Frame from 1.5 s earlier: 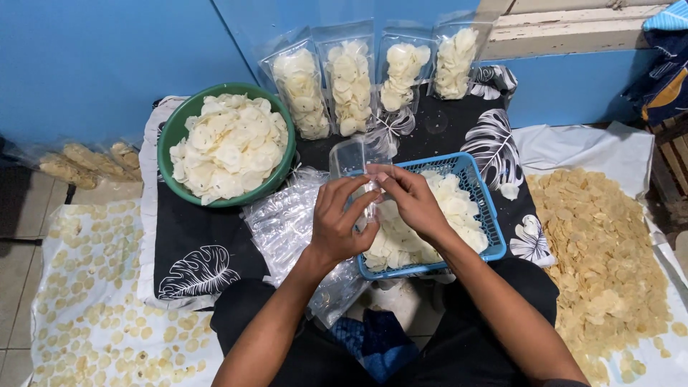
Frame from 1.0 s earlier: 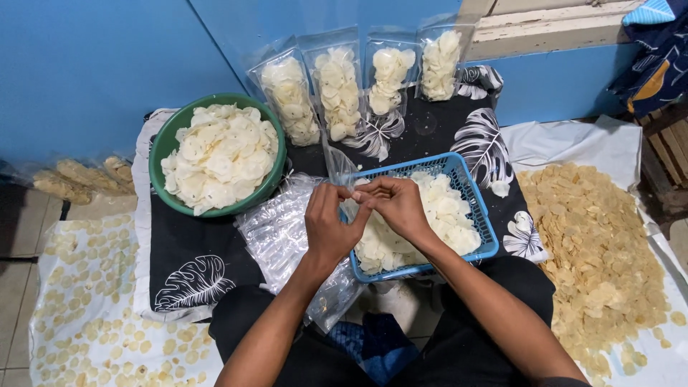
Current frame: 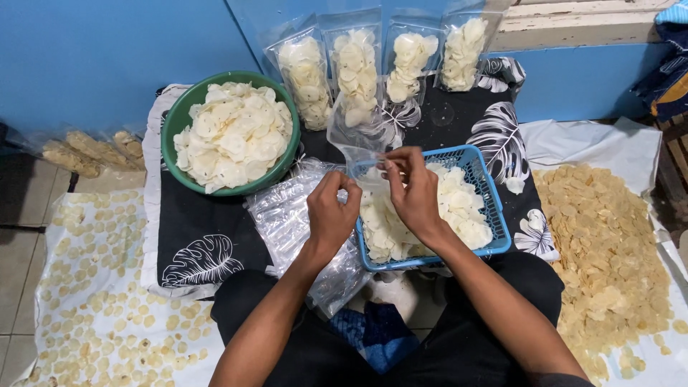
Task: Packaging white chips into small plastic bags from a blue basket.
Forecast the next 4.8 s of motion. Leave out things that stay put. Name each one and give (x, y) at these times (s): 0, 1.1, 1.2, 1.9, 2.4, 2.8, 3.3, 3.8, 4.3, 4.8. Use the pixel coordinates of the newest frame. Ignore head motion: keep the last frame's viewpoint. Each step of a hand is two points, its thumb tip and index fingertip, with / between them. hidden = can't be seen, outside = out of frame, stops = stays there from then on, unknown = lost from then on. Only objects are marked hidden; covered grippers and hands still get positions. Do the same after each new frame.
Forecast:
clear plastic zip bag: (358, 140) (404, 178) (403, 179) (412, 181) (386, 203) (373, 210) (332, 175) (342, 198) (337, 182) (335, 176)
left hand: (349, 181)/(350, 193) (427, 240)/(411, 243) (431, 244)/(416, 248) (437, 250)/(420, 256) (398, 238)/(426, 210) (368, 223)/(385, 177) (375, 207)/(350, 149) (359, 233)/(370, 161) (340, 210)/(322, 158) (340, 203)/(312, 156)
right hand: (390, 161)/(390, 154) (390, 143)/(379, 129) (388, 148)/(377, 130) (391, 144)/(386, 124) (360, 172)/(364, 157) (364, 220)/(363, 218) (405, 176)/(380, 161) (373, 221)/(375, 230) (415, 164)/(400, 169) (400, 189)/(390, 178)

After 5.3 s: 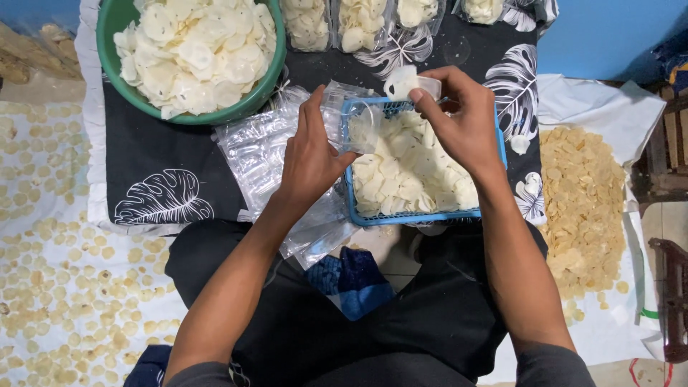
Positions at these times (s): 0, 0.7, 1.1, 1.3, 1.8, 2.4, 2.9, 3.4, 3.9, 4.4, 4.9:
clear plastic zip bag: (349, 120) (350, 121) (353, 120) (353, 119) (355, 122) (354, 123) (290, 81) (324, 93) (337, 102) (346, 107) (360, 115)
pinch of white chips: hidden hidden hidden hidden (416, 84) (374, 121) hidden hidden hidden hidden hidden
left hand: (351, 155)/(320, 89) (353, 155)/(328, 94) (352, 153)/(326, 94) (352, 153)/(328, 94) (354, 156)/(327, 94) (356, 155)/(332, 96) (328, 105)/(244, 56) (350, 130)/(283, 70) (353, 138)/(300, 76) (349, 145)/(311, 77) (358, 154)/(334, 89)
right hand: (413, 95)/(418, 82) (415, 92)/(409, 81) (409, 146)/(411, 133) (408, 136)/(407, 132) (426, 86)/(428, 74) (389, 110)/(385, 104) (432, 87)/(425, 83) (400, 166)/(386, 152) (406, 136)/(398, 128) (391, 136)/(392, 138) (379, 118)/(392, 100)

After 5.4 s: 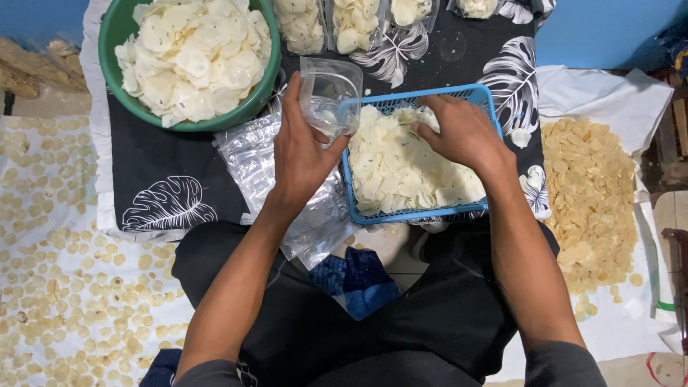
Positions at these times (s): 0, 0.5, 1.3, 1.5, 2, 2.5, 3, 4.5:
clear plastic zip bag: (330, 97) (332, 98) (335, 98) (336, 99) (338, 100) (341, 103) (354, 112) (352, 115)
left hand: (343, 137)/(297, 76) (348, 136)/(294, 75) (350, 135)/(299, 76) (350, 137)/(300, 77) (347, 139)/(301, 78) (349, 141)/(305, 80) (352, 153)/(323, 86) (350, 151)/(324, 90)
right hand: (423, 127)/(423, 108) (406, 213)/(387, 132) (413, 123)/(403, 116) (412, 135)/(403, 124) (420, 123)/(414, 115) (407, 129)/(406, 128) (415, 91)/(421, 88) (399, 124)/(390, 123)

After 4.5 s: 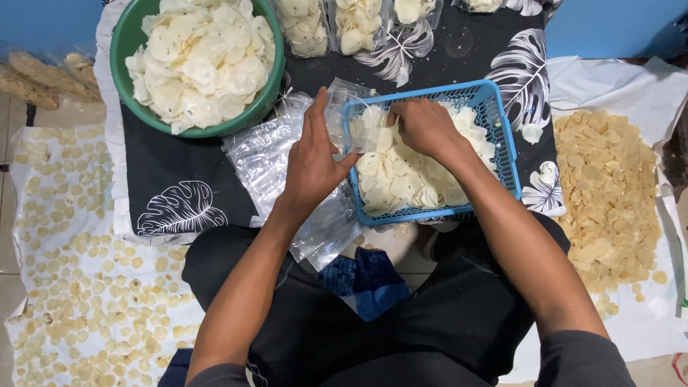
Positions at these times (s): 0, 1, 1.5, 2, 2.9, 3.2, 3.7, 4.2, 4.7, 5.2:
clear plastic zip bag: (353, 116) (374, 109) (376, 135) (336, 124) (339, 115) (352, 126) stops
round white chip: hidden (424, 76) (383, 129) (341, 131) hidden hidden hidden hidden hidden hidden
pinch of white chips: hidden hidden hidden hidden hidden hidden hidden (390, 102) (350, 132) hidden
left hand: (353, 153)/(324, 92) (385, 153)/(339, 97) (397, 175)/(339, 126) (343, 158)/(292, 104) (355, 154)/(295, 101) (357, 164)/(319, 108) (356, 162)/(314, 111) (356, 160)/(316, 111) (361, 162)/(318, 111) (355, 165)/(315, 111)
right hand: (403, 123)/(393, 122) (436, 89)/(446, 72) (402, 129)/(401, 117) (365, 135)/(356, 120) (407, 144)/(410, 124) (421, 162)/(406, 145) (416, 144)/(416, 146) (405, 98)/(411, 89) (369, 124)/(362, 115) (409, 178)/(405, 153)

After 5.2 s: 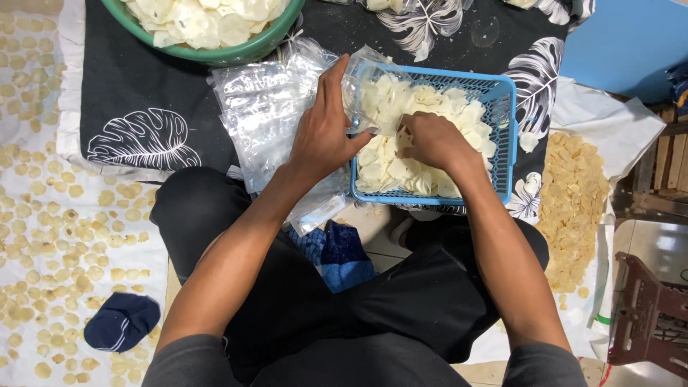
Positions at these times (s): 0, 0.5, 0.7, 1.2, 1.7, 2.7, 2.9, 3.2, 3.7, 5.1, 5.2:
clear plastic zip bag: (376, 92) (375, 93) (377, 93) (381, 95) (366, 82) (362, 77) (364, 77) (364, 78) (372, 87) (337, 60) (346, 62)
pinch of white chips: hidden (414, 102) (450, 51) (405, 95) hidden hidden hidden hidden hidden hidden hidden
pinch of white chips: hidden hidden hidden hidden hidden hidden hidden (387, 146) (452, 57) hidden hidden
left hand: (365, 133)/(344, 60) (369, 132)/(345, 60) (370, 132)/(348, 61) (375, 134)/(351, 61) (368, 114)/(328, 47) (367, 121)/(326, 52) (369, 121)/(329, 53) (367, 123)/(330, 52) (372, 127)/(340, 58) (363, 101)/(295, 43) (366, 106)/(305, 43)
right hand: (407, 159)/(407, 133) (418, 116)/(427, 113) (446, 72)/(459, 70) (403, 108)/(416, 78) (440, 81)/(437, 70) (397, 145)/(377, 134) (379, 157)/(367, 149) (396, 136)/(392, 133) (458, 66)/(466, 60) (394, 127)/(394, 86) (382, 133)/(386, 65)

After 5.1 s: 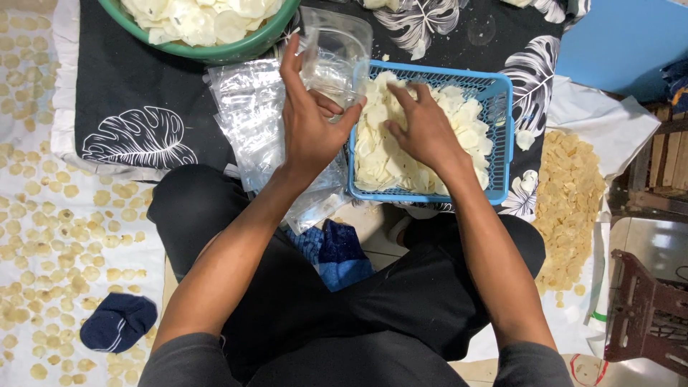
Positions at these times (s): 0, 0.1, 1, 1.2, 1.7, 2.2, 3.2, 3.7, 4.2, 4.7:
clear plastic zip bag: (334, 59) (343, 61) (357, 69) (358, 72) (366, 79) (372, 83) (358, 68) (364, 75) (370, 82) (372, 84)
pinch of white chips: hidden hidden hidden hidden (437, 68) (392, 76) hidden hidden hidden hidden
left hand: (360, 100)/(292, 41) (364, 105)/(302, 41) (367, 113)/(324, 48) (367, 115)/(326, 50) (366, 124)/(330, 60) (367, 126)/(338, 68) (365, 113)/(321, 51) (367, 119)/(328, 54) (369, 126)/(337, 60) (368, 128)/(338, 60)
right hand: (391, 126)/(391, 85) (379, 132)/(384, 64) (430, 97)/(431, 87) (412, 110)/(417, 79) (442, 59)/(443, 45) (406, 91)/(422, 47) (405, 167)/(398, 150) (423, 79)/(428, 77) (427, 84)/(434, 71) (411, 88)/(414, 59)

